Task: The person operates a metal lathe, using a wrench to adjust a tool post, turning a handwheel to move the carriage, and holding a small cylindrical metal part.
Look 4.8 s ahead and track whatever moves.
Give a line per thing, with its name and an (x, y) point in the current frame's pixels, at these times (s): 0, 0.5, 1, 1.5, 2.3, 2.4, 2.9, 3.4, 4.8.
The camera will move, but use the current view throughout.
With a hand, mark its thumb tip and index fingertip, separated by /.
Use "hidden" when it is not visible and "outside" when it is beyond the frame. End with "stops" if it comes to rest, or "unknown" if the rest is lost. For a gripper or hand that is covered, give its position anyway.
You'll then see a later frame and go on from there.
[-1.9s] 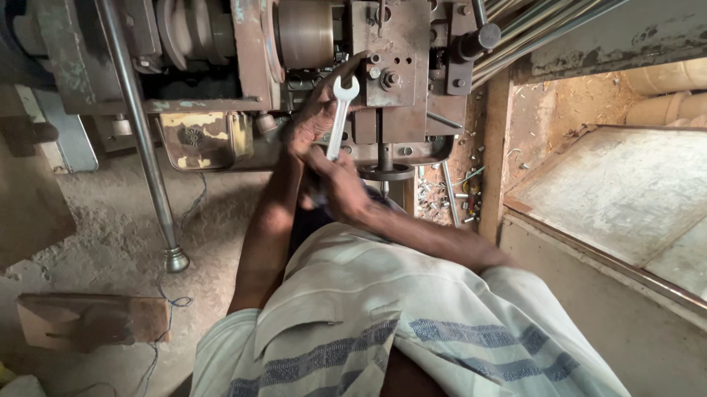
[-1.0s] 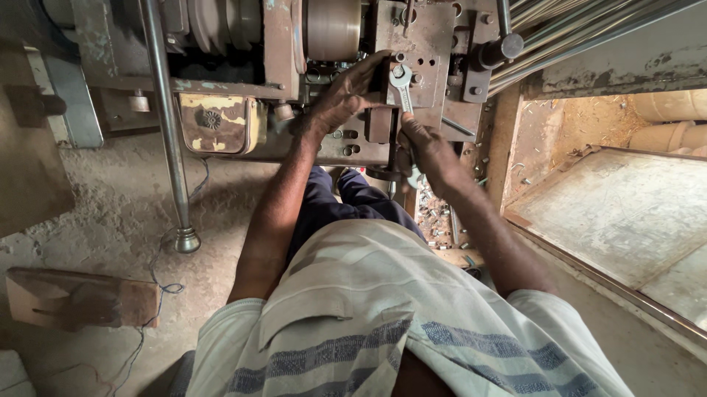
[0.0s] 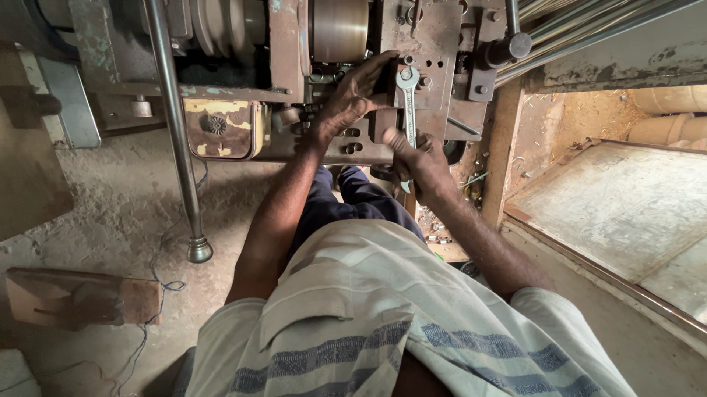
silver open-ended wrench: (410, 127) (400, 129) (437, 118) (464, 164) hidden hidden hidden hidden hidden
long steel lever with knob end: (171, 97) (171, 97) (171, 97) (171, 97) (151, 55) (155, 53) (182, 85) (172, 69) (78, 52)
steel feed lever with round hub: (511, 11) (511, 11) (511, 11) (511, 11) (511, 11) (524, 3) outside (577, 78) (463, 176)
left hand: (360, 105)/(394, 49) (357, 103)/(392, 49) (359, 99)/(387, 45) (376, 105)/(369, 59) (211, 178)/(185, 181) (210, 176)/(195, 181) (235, 188)/(214, 186) (228, 177)/(208, 159) (152, 213)/(114, 173)
right hand: (392, 136)/(397, 157) (379, 158)/(390, 152) (408, 143)/(412, 145) (451, 153)/(440, 156) outside unknown

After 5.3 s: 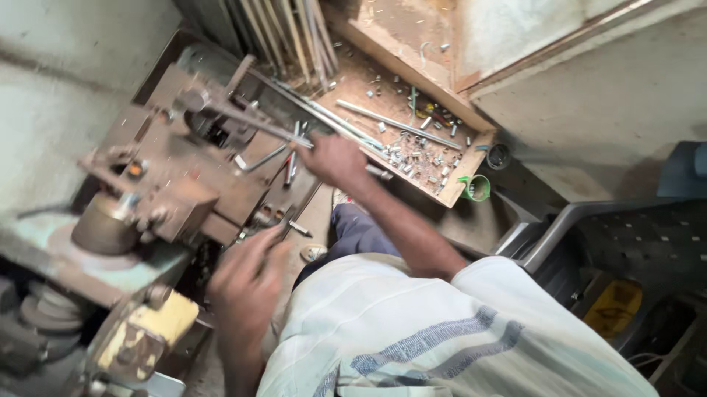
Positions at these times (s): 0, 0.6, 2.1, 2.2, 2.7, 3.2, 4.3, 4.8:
steel feed lever with round hub: (289, 137) (291, 127) hidden hidden (256, 86) (420, 121) (245, 63) (197, 60)
left hand: (284, 245)/(276, 230) (442, 218)/(425, 212) outside outside outside/(610, 7) (535, 234)/(526, 209) outside unknown
right hand: (295, 148)/(314, 146) (304, 144)/(320, 143) (330, 150)/(341, 142) (335, 153)/(346, 143) (333, 151)/(346, 140) (408, 143)/(430, 132) (273, 83)/(284, 70) (229, 79)/(241, 67)

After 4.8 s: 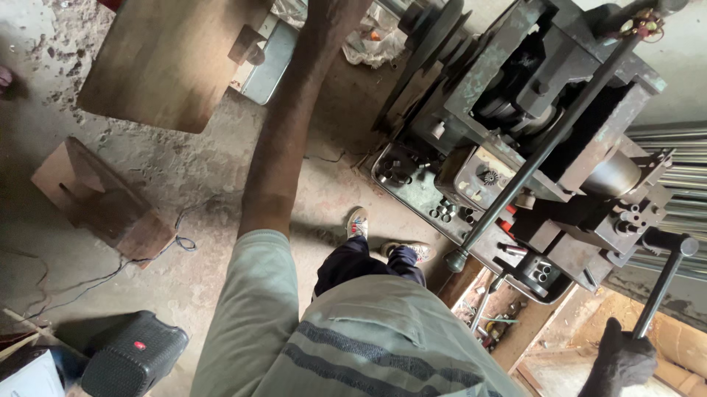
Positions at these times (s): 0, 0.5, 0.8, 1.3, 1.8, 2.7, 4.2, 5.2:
long steel lever with knob end: (547, 143) (547, 143) (547, 143) (547, 143) (514, 120) (458, 123) (393, 68) (380, 41)
steel feed lever with round hub: (650, 314) (666, 311) (672, 322) (676, 320) (662, 333) (630, 359) stops
metal handwheel: hidden hidden hidden hidden hidden (495, 304) (467, 292) (460, 290)
long shiny metal tube: (389, 4) outside outside stops
right hand: (613, 320)/(621, 336) (630, 327)/(632, 344) (631, 325)/(632, 352) (639, 321)/(649, 340) unknown

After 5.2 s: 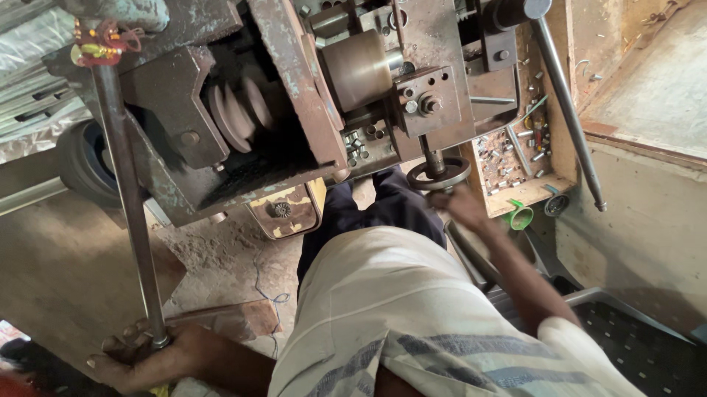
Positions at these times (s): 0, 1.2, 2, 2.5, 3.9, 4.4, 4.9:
left hand: (130, 325)/(89, 360) (96, 369)/(113, 347) (127, 342)/(94, 353) (132, 336)/(97, 358) (116, 363)/(108, 354) (103, 368)/(112, 353) (105, 368)/(112, 352)
right hand: (432, 199)/(430, 200) (461, 195)/(456, 200) (434, 195)/(422, 206) (467, 180)/(451, 195) (472, 178)/(461, 171) (451, 177)/(442, 176) (422, 186)/(415, 186)

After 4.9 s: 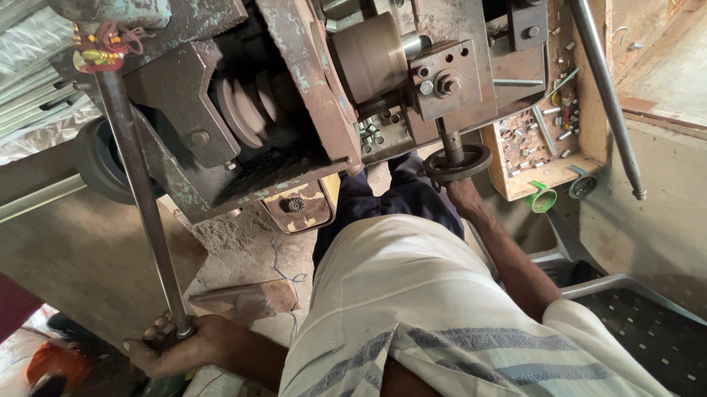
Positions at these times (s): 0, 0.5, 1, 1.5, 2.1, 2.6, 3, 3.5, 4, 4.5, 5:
left hand: (130, 351)/(136, 335) (127, 350)/(132, 337) (127, 351)/(136, 339) (129, 355)/(133, 339) (127, 348)/(134, 340) (128, 350)/(134, 338) (129, 351)/(133, 338) (129, 352)/(132, 338) (126, 352)/(126, 338) (124, 344)/(137, 336) (152, 340)/(159, 328)
right hand: (437, 170)/(430, 170) (433, 182)/(425, 181) (446, 180)/(430, 192) (479, 170)/(444, 177) (487, 165)/(451, 172) (495, 158)/(464, 161) (498, 157)/(466, 165) (499, 154)/(475, 155) (426, 169)/(429, 174) (434, 178)/(433, 175) (458, 168)/(463, 159)

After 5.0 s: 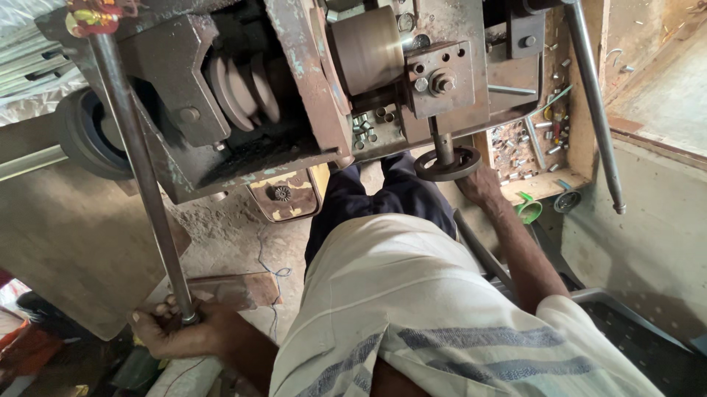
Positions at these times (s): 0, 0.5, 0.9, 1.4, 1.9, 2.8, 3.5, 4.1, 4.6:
long steel lever with knob end: (139, 165) (124, 174) (127, 172) (126, 170) (121, 171) (119, 173) (121, 172) (121, 169) (128, 163)
left hand: (135, 324)/(142, 313) (99, 331)/(111, 319) (97, 328)/(119, 321) (97, 327)/(115, 320) (97, 328)/(113, 318) (103, 331)/(119, 320) (105, 330)/(121, 322) (133, 321)/(121, 316) (117, 318)/(106, 313)
right hand: (454, 167)/(459, 158) (418, 181)/(420, 176) (429, 174)/(427, 168) (478, 171)/(451, 176) (485, 168)/(460, 170) (492, 161)/(470, 161) (462, 165)/(448, 179) (428, 180)/(425, 182) (430, 182)/(430, 170)

